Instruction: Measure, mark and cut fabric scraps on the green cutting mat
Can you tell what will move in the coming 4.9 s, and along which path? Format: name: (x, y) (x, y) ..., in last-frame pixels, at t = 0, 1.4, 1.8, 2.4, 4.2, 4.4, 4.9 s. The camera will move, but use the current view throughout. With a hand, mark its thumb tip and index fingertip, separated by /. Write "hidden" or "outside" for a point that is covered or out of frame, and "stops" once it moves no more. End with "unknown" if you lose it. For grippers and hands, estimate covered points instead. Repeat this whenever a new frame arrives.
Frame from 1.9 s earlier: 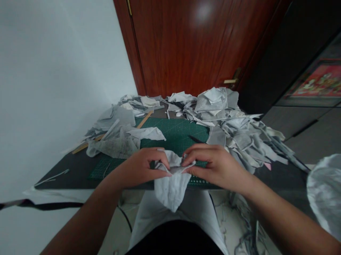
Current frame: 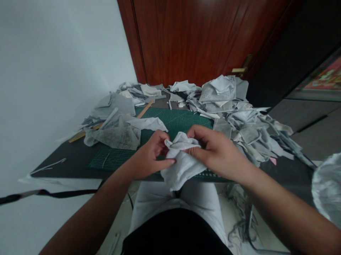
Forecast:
small white fabric piece: (181, 160) (184, 158) (175, 171) (171, 149) (176, 151) (176, 148) (174, 147)
left hand: (174, 160)/(171, 147) (157, 169)/(158, 173) unknown
right hand: (187, 150)/(187, 148) (207, 141)/(210, 146) (196, 143)/(195, 144) (175, 148)/(178, 158) (205, 134)/(205, 129) (207, 136)/(206, 128) (206, 132)/(210, 132)

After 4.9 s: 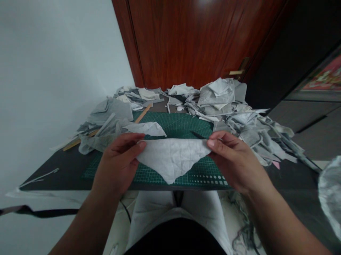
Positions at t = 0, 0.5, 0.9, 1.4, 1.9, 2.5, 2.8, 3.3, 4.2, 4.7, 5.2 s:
small white fabric piece: (173, 157) (176, 154) (173, 153) (176, 155) (176, 159) (174, 158) (174, 160) (175, 157) (172, 150) (194, 119) (210, 98)
irregular grey-white fabric scrap: (113, 135) (113, 135) (113, 135) (113, 135) (113, 135) (113, 135) (113, 135) (113, 135) (113, 135) (113, 135) (133, 139)
left hand: (147, 143)/(141, 137) (141, 143)/(135, 135) (136, 142)/(128, 139) (127, 136)/(125, 134) (149, 141)/(140, 131) (157, 164)/(172, 164) (160, 174)/(172, 170) (166, 171)/(169, 171) (165, 163)/(170, 157) (144, 149)/(142, 138) (153, 166)/(160, 156)
right hand: (207, 141)/(211, 140) (212, 140)/(217, 135) (218, 147)/(223, 133) (233, 127)/(226, 127) (208, 139)/(215, 131) (186, 171)/(173, 164) (188, 181)/(178, 169) (183, 183)/(177, 169) (172, 165)/(169, 155) unknown

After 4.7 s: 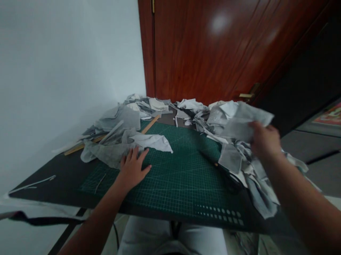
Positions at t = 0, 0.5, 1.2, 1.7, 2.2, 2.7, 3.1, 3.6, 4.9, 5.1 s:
small white fabric piece: (204, 138) (221, 117) (225, 116) stops
irregular grey-white fabric scrap: (120, 147) (148, 164) (149, 172) stops
long grey rectangular fabric piece: (125, 118) (125, 118) (126, 119) (120, 117) (160, 126) (191, 173) (200, 205) (180, 206) (201, 193) (200, 193)
left hand: (149, 163)/(149, 152) (158, 186)/(166, 175) (125, 123)/(124, 116) (103, 109)/(105, 108) (158, 111)/(159, 108) (185, 168)/(186, 152) (183, 175)/(179, 173) (174, 165)/(177, 152) (213, 185)/(199, 167) (215, 184)/(197, 168)

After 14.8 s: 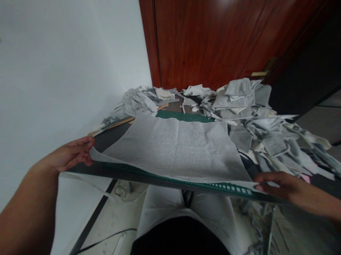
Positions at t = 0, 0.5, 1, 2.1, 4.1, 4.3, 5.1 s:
long grey rectangular fabric piece: (176, 149) (176, 151) (174, 145) (178, 141) (171, 151) (191, 173) (218, 187)

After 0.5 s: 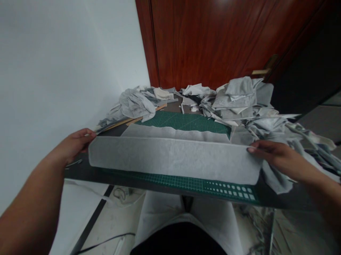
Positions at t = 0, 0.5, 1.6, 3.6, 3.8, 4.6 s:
long grey rectangular fabric piece: (175, 154) (173, 147) (177, 143) (169, 159) (191, 186) (224, 215)
right hand: (247, 149)/(250, 156) (222, 134)/(223, 136) (216, 147)/(219, 140) (161, 153)/(171, 138) (178, 154)/(192, 144) unknown

